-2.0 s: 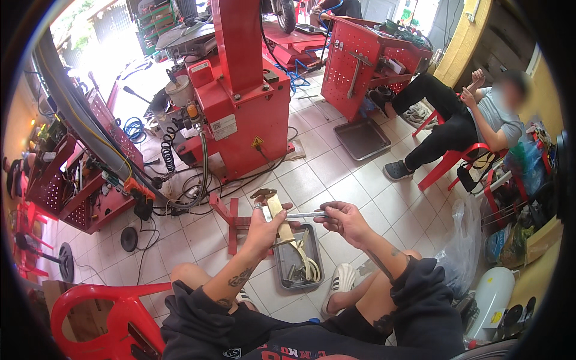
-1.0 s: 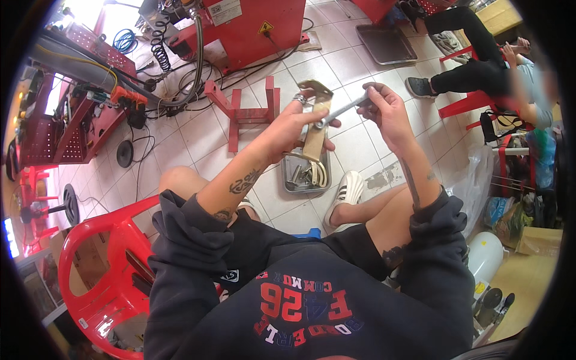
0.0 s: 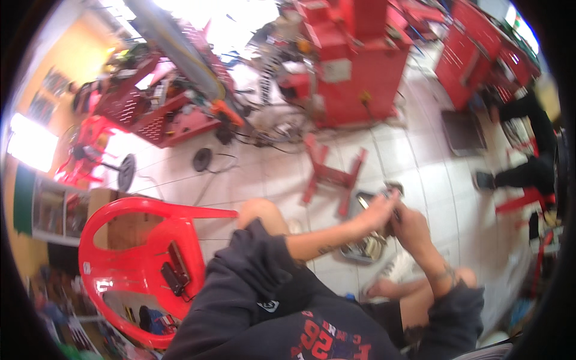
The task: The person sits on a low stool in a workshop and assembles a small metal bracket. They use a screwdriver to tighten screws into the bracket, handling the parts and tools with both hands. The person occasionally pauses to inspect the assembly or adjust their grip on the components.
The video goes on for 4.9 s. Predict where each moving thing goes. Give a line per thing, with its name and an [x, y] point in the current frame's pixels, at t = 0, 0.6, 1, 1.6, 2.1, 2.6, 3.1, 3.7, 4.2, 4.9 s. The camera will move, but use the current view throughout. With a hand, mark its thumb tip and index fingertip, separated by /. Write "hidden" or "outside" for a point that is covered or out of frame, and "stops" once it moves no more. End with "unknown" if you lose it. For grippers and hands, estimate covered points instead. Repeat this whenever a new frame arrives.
brass-colored metal bracket: [390, 209] [384, 203] [386, 208] [387, 210] [390, 213] [385, 211] [385, 206] [407, 240] [382, 201] [384, 197]
steel combination wrench: [397, 217] [397, 209] [400, 214] [394, 220] [396, 217] [412, 205] [423, 203] [433, 191] [432, 200] [406, 197]
left hand: [400, 190]/[397, 208] [392, 184]/[392, 206] [389, 188]/[390, 205] [393, 196]/[382, 208] [393, 194]/[383, 207] [395, 198]/[385, 203] [394, 217]/[382, 213] [393, 269]/[396, 244] [387, 173]/[398, 187] [383, 169]/[398, 184]
right hand: [392, 214]/[395, 206] [389, 212]/[395, 207] [387, 217]/[395, 217] [383, 223]/[384, 219] [381, 226]/[385, 216] [400, 204]/[401, 206] [416, 199]/[422, 202] [431, 193]/[433, 197] [427, 194]/[431, 199] [426, 197]/[420, 212]

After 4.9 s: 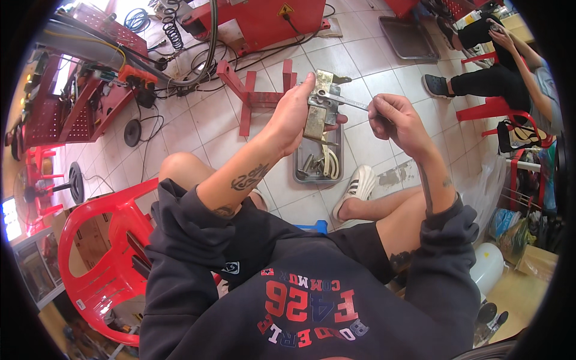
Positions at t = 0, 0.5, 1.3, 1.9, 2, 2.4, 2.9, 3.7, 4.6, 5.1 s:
brass-colored metal bracket: [320, 106] [319, 109] [330, 121] [342, 133] [341, 133] [318, 98] [312, 98] [301, 104] [320, 101] [304, 97]
steel combination wrench: [349, 102] [347, 109] [348, 128] [354, 133] [355, 133] [336, 106] [332, 118] [323, 117] [352, 107] [337, 118]
left hand: [310, 73]/[335, 88] [324, 89]/[333, 95] [334, 109]/[332, 110] [339, 125]/[338, 120] [342, 129]/[340, 123] [321, 92]/[320, 92] [318, 90]/[311, 85] [306, 93]/[306, 93] [322, 94]/[325, 92] [308, 90]/[311, 88]
right hand: [377, 98]/[372, 117] [367, 109]/[367, 126] [359, 126]/[362, 131] [352, 137]/[368, 130] [353, 138]/[370, 129] [347, 113]/[354, 115] [337, 124]/[341, 124] [332, 129]/[332, 136] [376, 104]/[373, 104] [355, 130]/[354, 125]

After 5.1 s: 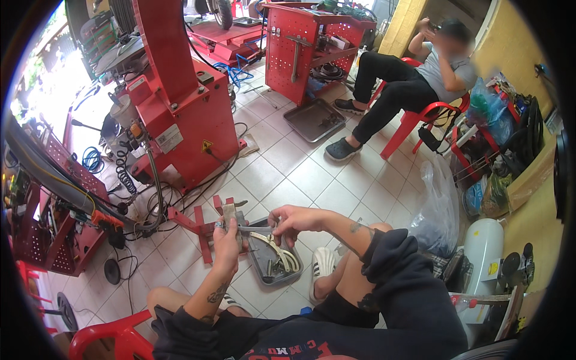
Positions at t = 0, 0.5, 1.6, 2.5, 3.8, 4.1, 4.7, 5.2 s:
brass-colored metal bracket: [232, 223] [254, 231] [228, 225] [233, 225] [251, 229] [232, 222] [253, 229] [242, 226]
steel combination wrench: [258, 229] [269, 211] [256, 227] [257, 232] [267, 214] [252, 231] [270, 214] [258, 234]
left hand: [233, 217]/[235, 214] [252, 224]/[258, 224] [229, 218]/[232, 216] [234, 219]/[237, 216] [247, 223]/[252, 218] [229, 217]/[237, 213] [251, 225]/[255, 218] [240, 224]/[242, 217]
right hand: [274, 233]/[273, 228] [278, 190]/[275, 195] [276, 229]/[276, 226] [275, 237]/[274, 236] [281, 198]/[278, 200] [275, 236]/[272, 238] [284, 201]/[282, 199] [275, 237]/[275, 235]

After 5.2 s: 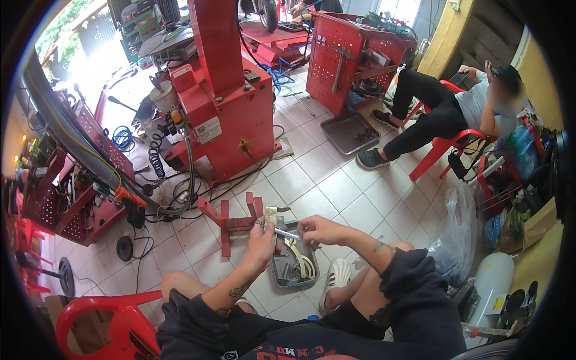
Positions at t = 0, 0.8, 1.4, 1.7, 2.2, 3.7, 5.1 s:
brass-colored metal bracket: [272, 225] [271, 223] [285, 230] [281, 228] [269, 226] [290, 233] [278, 224]
steel combination wrench: [287, 235] [292, 224] [302, 218] [302, 220] [287, 236] [307, 216] [297, 210]
left hand: [271, 223]/[273, 217] [270, 217]/[274, 208] [284, 228]/[286, 219] [281, 224]/[284, 216] [267, 222]/[270, 215] [290, 229]/[294, 224] [274, 217]/[281, 211]
right hand: [304, 241]/[304, 239] [310, 224]/[307, 222] [311, 211]/[310, 208] [315, 209]/[312, 207] [304, 242]/[294, 236] [314, 202]/[313, 199] [295, 225]/[295, 234]

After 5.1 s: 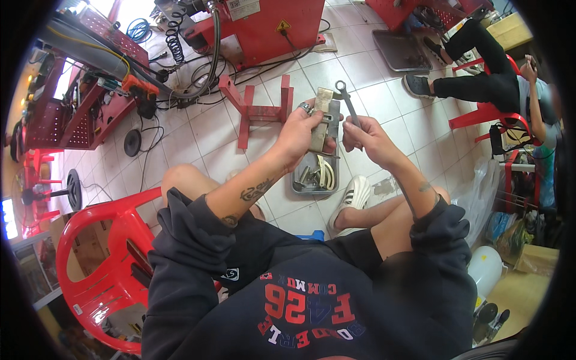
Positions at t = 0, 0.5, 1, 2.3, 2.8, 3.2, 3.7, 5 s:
brass-colored metal bracket: [320, 119] [331, 132] [329, 134] [328, 130] [324, 123] [318, 120] [328, 123] [335, 128]
steel combination wrench: [350, 107] [348, 109] [341, 106] [347, 107] [350, 113] [353, 108] [346, 120] [330, 121]
left hand: [319, 108]/[327, 104] [324, 111]/[344, 120] [313, 101]/[343, 123] [327, 115]/[330, 117] [319, 106]/[318, 110] [310, 103]/[317, 108] [336, 134]/[329, 112] [332, 134]/[331, 131]
right hand: [344, 124]/[339, 136] [334, 131]/[343, 127] [332, 135]/[331, 124] [333, 133]/[340, 120] [338, 130]/[341, 135] [350, 114]/[337, 118] [336, 123]/[339, 121] [332, 128]/[341, 130]

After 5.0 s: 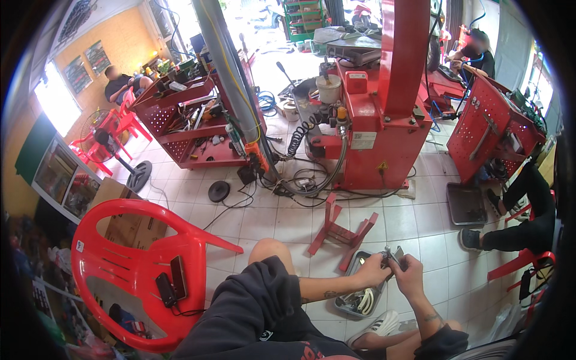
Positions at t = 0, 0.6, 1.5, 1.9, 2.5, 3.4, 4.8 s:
steel combination wrench: [392, 256] [398, 258] [401, 265] [401, 262] [399, 263] [398, 265] [403, 264]
right hand: [393, 262]/[397, 266] [391, 269]/[394, 268] [396, 270]/[397, 263] [398, 269]/[403, 263] [395, 271]/[399, 264] [396, 271]/[397, 265] [394, 276]/[398, 268]

